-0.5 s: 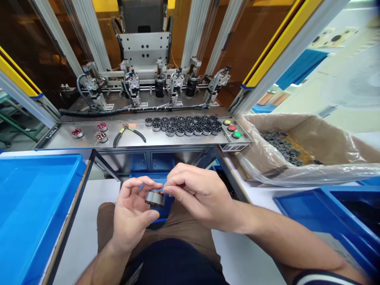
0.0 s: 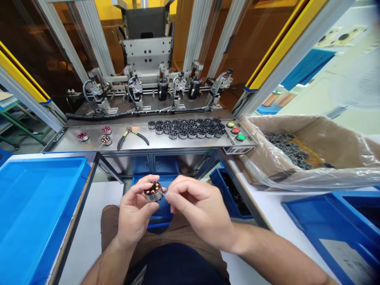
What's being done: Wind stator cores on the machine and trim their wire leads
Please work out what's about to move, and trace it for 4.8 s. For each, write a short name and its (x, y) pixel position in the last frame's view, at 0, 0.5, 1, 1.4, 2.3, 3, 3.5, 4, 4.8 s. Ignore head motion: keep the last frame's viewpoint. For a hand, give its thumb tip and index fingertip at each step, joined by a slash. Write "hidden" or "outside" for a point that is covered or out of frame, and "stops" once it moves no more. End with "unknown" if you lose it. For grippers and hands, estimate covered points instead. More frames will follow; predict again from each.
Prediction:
copper-wound stator core: (153, 192) (155, 191) (171, 201) (164, 204) (163, 215) (139, 215) (113, 208) (118, 207) (136, 199)
black and green wire cutters: (131, 135) (131, 135) (131, 135) (131, 135) (131, 135) (131, 135) (147, 156) (170, 187) (167, 224)
left hand: (158, 203)/(150, 187) (156, 204)/(150, 185) (164, 219)/(154, 181) (167, 214)/(164, 191) (161, 222)/(170, 203) (142, 222)/(143, 206) (109, 209)/(109, 199) (115, 207)/(115, 198) (139, 205)/(135, 189)
right hand: (166, 193)/(171, 206) (174, 196)/(162, 214) (167, 218)/(168, 194) (173, 219)/(170, 199) (178, 206)/(178, 214) (163, 203)/(168, 207) unknown

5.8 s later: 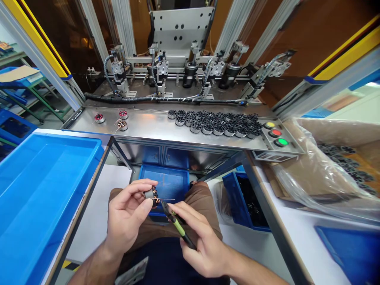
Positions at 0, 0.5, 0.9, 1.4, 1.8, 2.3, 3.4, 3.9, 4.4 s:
copper-wound stator core: (151, 196) (151, 199) (153, 201) (154, 204) (155, 203) (151, 199) (153, 202) (149, 202) (44, 207)
black and green wire cutters: (176, 222) (175, 223) (173, 220) (173, 221) (176, 214) (186, 222) (180, 229) (177, 220) (162, 181)
left hand: (149, 199)/(149, 189) (150, 204)/(152, 195) (151, 207)/(152, 198) (152, 210)/(154, 200) (153, 211)/(155, 200) (151, 207)/(151, 193) (148, 210)/(146, 197) (145, 211)/(143, 195) (40, 207)/(42, 197)
right hand: (186, 243)/(169, 207) (183, 240)/(166, 208) (183, 240)/(165, 203) (182, 240)/(164, 205) (181, 233)/(168, 202) (195, 255)/(181, 210) (193, 269)/(171, 216) (182, 247)/(164, 212) (167, 193)/(153, 171)

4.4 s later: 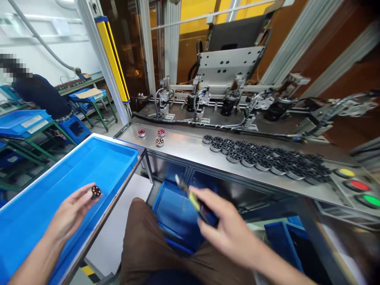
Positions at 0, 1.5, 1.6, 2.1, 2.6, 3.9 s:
copper-wound stator core: (96, 192) (84, 181) stops
red-wound stator core: (141, 132) (147, 149) (158, 182) (194, 224) (190, 215) (197, 223)
black and green wire cutters: (194, 199) (178, 142) (185, 141) stops
left hand: (94, 190)/(95, 183) (155, 155)/(144, 134) (163, 185)/(151, 159) (197, 237)/(187, 195) (194, 227)/(185, 190) (197, 233)/(198, 207)
right hand: (199, 214)/(187, 187) (176, 150)/(178, 144) (178, 170)/(178, 168) (227, 262)/(224, 261) (193, 267)/(190, 259) (210, 226)/(216, 238)

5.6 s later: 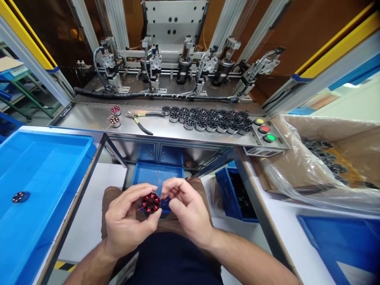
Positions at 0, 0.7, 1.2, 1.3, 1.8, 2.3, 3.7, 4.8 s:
red-wound stator core: (151, 203) (154, 208) (149, 209) (148, 207) (152, 217) (155, 214) (156, 202) (158, 203)
left hand: (156, 207)/(154, 191) (156, 212)/(156, 194) (155, 213)/(155, 194) (154, 212)/(153, 192) (161, 230)/(163, 203) (163, 230)/(160, 198) (134, 219)/(138, 208) (161, 215)/(153, 192)
right hand: (166, 197)/(166, 195) (167, 203)/(170, 212) (165, 208)/(160, 211) (166, 211)/(161, 214) (165, 245)/(152, 220) (169, 223)/(164, 223) (170, 196)/(167, 204) (166, 193)/(168, 205)

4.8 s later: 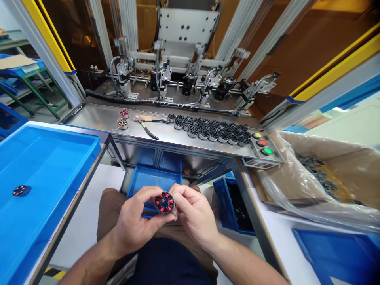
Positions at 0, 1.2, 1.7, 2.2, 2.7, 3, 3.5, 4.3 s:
red-wound stator core: (164, 203) (170, 209) (168, 216) (162, 205) (162, 203) (168, 217) (166, 201) (158, 187)
left hand: (165, 215)/(162, 191) (168, 214)/(175, 201) (150, 215)/(156, 201) (155, 219)/(153, 198) (161, 211)/(172, 203) (148, 205)/(159, 193) (169, 219)/(161, 195) (161, 200)/(156, 184)
right hand: (174, 193)/(173, 205) (180, 221)/(178, 209) (182, 212)/(177, 218) (182, 203)/(177, 209) (179, 205)/(175, 212) (180, 206)/(176, 214) (183, 194)/(181, 204) (163, 201)/(165, 212)

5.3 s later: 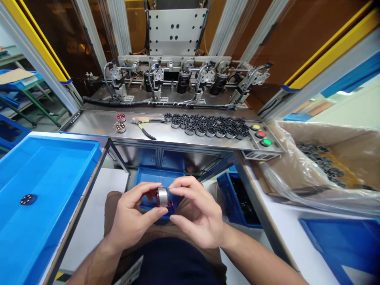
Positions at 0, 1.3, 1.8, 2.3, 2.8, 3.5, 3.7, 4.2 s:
red-wound stator core: (162, 197) (141, 208) (124, 197) (133, 189) (148, 190) (147, 193) (146, 195) (148, 198)
black and green wire cutters: (144, 125) (144, 125) (144, 126) (172, 207) (176, 219) (170, 219) stops
left hand: (164, 208)/(161, 186) (142, 217)/(143, 203) (127, 204)/(121, 188) (136, 196)/(131, 180) (150, 198)/(146, 180) (150, 202)/(146, 185) (149, 203)/(145, 186) (145, 203)/(147, 194)
right hand: (170, 214)/(168, 194) (151, 151)/(152, 141) (145, 132)/(146, 126) (176, 202)/(166, 199) (178, 241)/(170, 208) (176, 231)/(161, 206) (177, 232)/(162, 206) (176, 236)/(160, 204)

